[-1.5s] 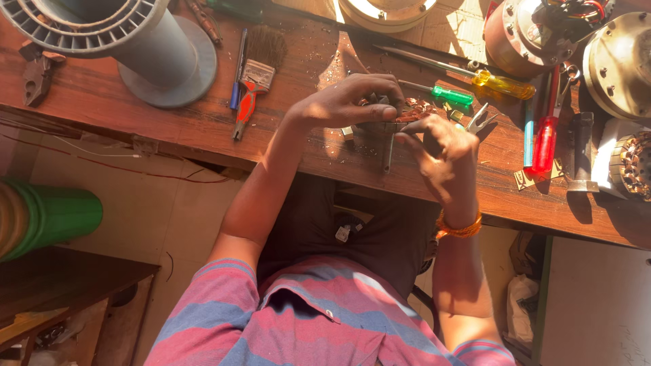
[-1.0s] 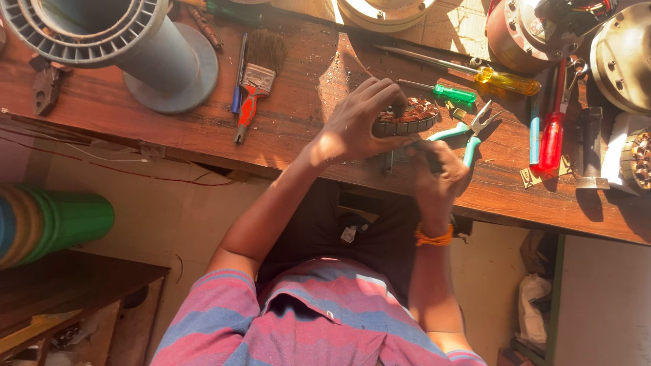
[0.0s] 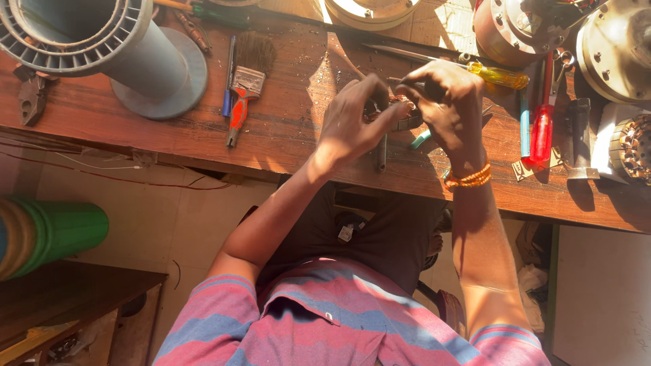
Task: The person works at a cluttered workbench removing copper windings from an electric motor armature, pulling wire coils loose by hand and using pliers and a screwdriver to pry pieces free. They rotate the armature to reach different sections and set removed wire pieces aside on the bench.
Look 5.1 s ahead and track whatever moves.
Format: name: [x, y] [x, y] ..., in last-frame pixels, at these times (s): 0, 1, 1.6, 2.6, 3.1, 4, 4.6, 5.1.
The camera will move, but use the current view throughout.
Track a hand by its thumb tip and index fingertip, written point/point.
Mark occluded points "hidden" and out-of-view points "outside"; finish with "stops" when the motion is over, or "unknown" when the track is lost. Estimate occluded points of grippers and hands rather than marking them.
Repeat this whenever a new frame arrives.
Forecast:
left hand: [407, 110]/[385, 102] [385, 109]/[392, 106] [400, 133]/[385, 110] [398, 136]/[387, 105] [399, 140]/[385, 104] [384, 110]/[387, 108] [405, 136]/[396, 108] [405, 130]/[394, 106]
right hand: [398, 84]/[409, 74] [389, 145]/[397, 140] [430, 138]/[433, 131] [420, 118]/[417, 108] [417, 108]/[419, 102] [389, 135]/[398, 129] [417, 140]/[421, 137] [414, 120]/[420, 114]

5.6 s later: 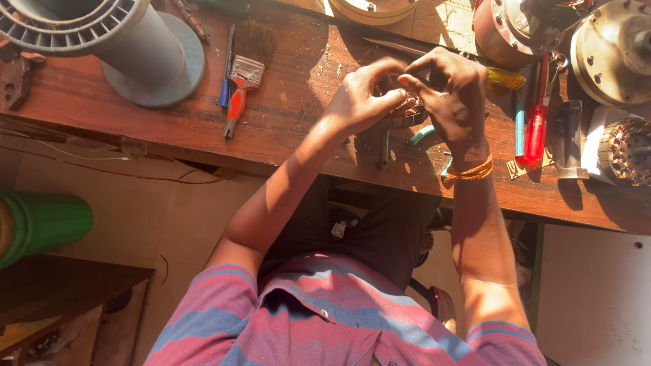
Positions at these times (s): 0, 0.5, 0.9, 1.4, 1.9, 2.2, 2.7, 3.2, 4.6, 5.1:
left hand: [405, 93]/[407, 75] [390, 115]/[389, 105] [395, 143]/[397, 102] [408, 131]/[398, 105] [408, 129]/[393, 102] [403, 99]/[394, 64] [389, 109]/[394, 102] [412, 132]/[413, 101] [386, 113]/[389, 108] [395, 137]/[395, 100]
right hand: [400, 79]/[414, 68] [402, 134]/[408, 126] [389, 147]/[393, 144] [431, 132]/[439, 128] [418, 92]/[423, 89] [399, 79]/[410, 71] [396, 133]/[406, 128] [419, 137]/[421, 137] [386, 137]/[398, 127] [416, 149]/[416, 145]

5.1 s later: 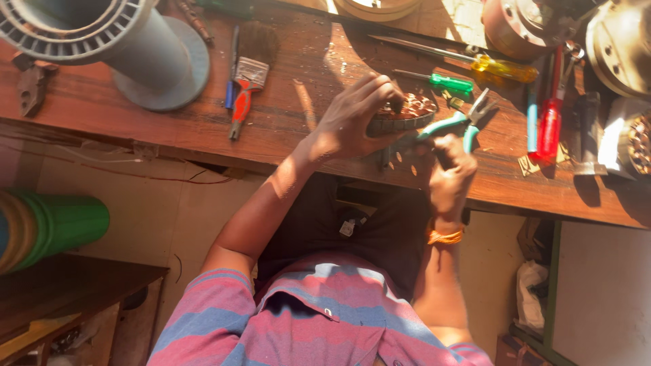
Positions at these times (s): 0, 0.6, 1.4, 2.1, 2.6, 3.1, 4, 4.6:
left hand: [400, 135]/[400, 98] [403, 135]/[398, 105] [405, 134]/[399, 100] [409, 133]/[399, 100] [413, 93]/[416, 73] [394, 108]/[400, 105] [407, 135]/[412, 108] [408, 136]/[403, 111]
right hand: [422, 147]/[422, 143] [416, 108]/[421, 100] [413, 106]/[420, 97] [417, 91]/[431, 87] [405, 74]/[424, 69] [391, 145]/[403, 143] [427, 115]/[437, 113] [432, 143]/[436, 139]

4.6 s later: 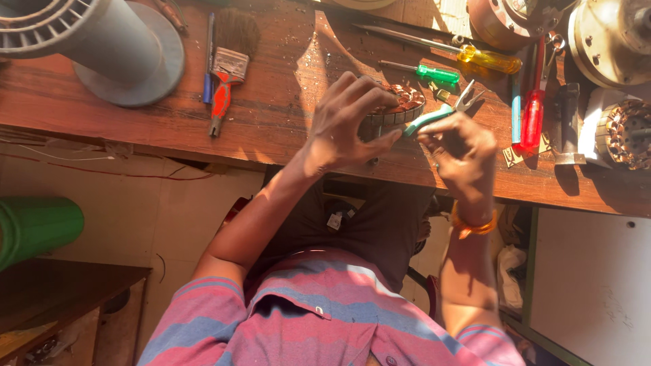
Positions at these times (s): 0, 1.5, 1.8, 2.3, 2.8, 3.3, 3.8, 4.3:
left hand: [397, 130]/[391, 105] [398, 126]/[389, 103] [403, 127]/[388, 103] [378, 104]/[389, 100] [391, 146]/[401, 102] [396, 131]/[402, 102] [395, 129]/[402, 100] [397, 134]/[398, 103]
right hand: [420, 137]/[424, 133] [424, 95]/[428, 91] [393, 82]/[404, 74] [389, 110]/[400, 98] [391, 142]/[398, 145] [424, 119]/[432, 113] [413, 117]/[420, 115] [398, 87]/[408, 82]

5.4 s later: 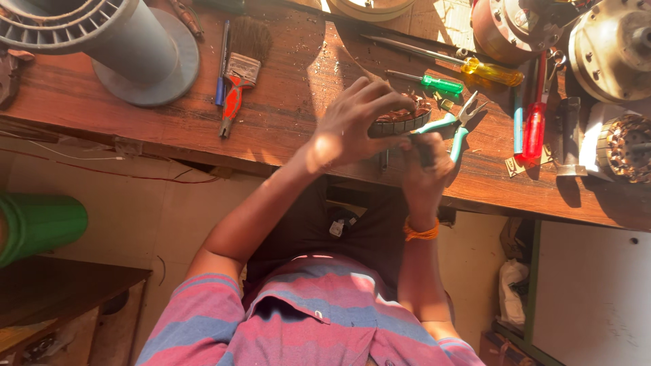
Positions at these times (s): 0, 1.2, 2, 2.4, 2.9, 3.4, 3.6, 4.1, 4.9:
left hand: [406, 145]/[409, 110] [397, 143]/[398, 111] [386, 111]/[391, 107] [401, 142]/[406, 111] [399, 138]/[399, 113] [401, 136]/[399, 112] [405, 120]/[395, 93] [383, 111]/[392, 110] [404, 139]/[405, 111]
right hand: [406, 141]/[411, 143] [407, 99]/[409, 93] [386, 142]/[394, 141] [404, 148]/[408, 147] [412, 129]/[421, 121] [409, 116]/[417, 110] [405, 99]/[415, 93] [388, 126]/[402, 119] [425, 141]/[431, 137]

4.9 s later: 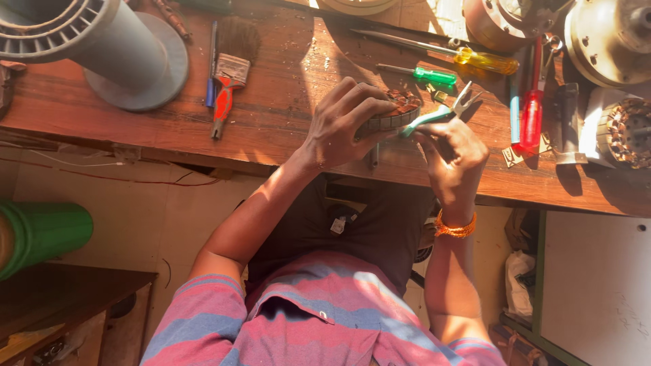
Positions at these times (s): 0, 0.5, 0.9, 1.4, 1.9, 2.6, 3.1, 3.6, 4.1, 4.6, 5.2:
left hand: [396, 133]/[394, 105] [396, 131]/[392, 104] [398, 94]/[402, 70] [378, 110]/[385, 101] [395, 133]/[393, 105] [387, 135]/[384, 109] [385, 134]/[383, 110] [390, 102]/[383, 71] [371, 108]/[377, 107] [390, 146]/[398, 108] [391, 133]/[391, 109]
right hand: [417, 134]/[423, 129] [407, 106]/[412, 102] [394, 73]/[399, 69] [382, 137]/[392, 133] [418, 133]/[423, 130] [413, 128]/[415, 120] [409, 118]/[413, 112] [388, 83]/[395, 79] [378, 131]/[389, 124] [396, 142]/[402, 144] [403, 117]/[410, 108]

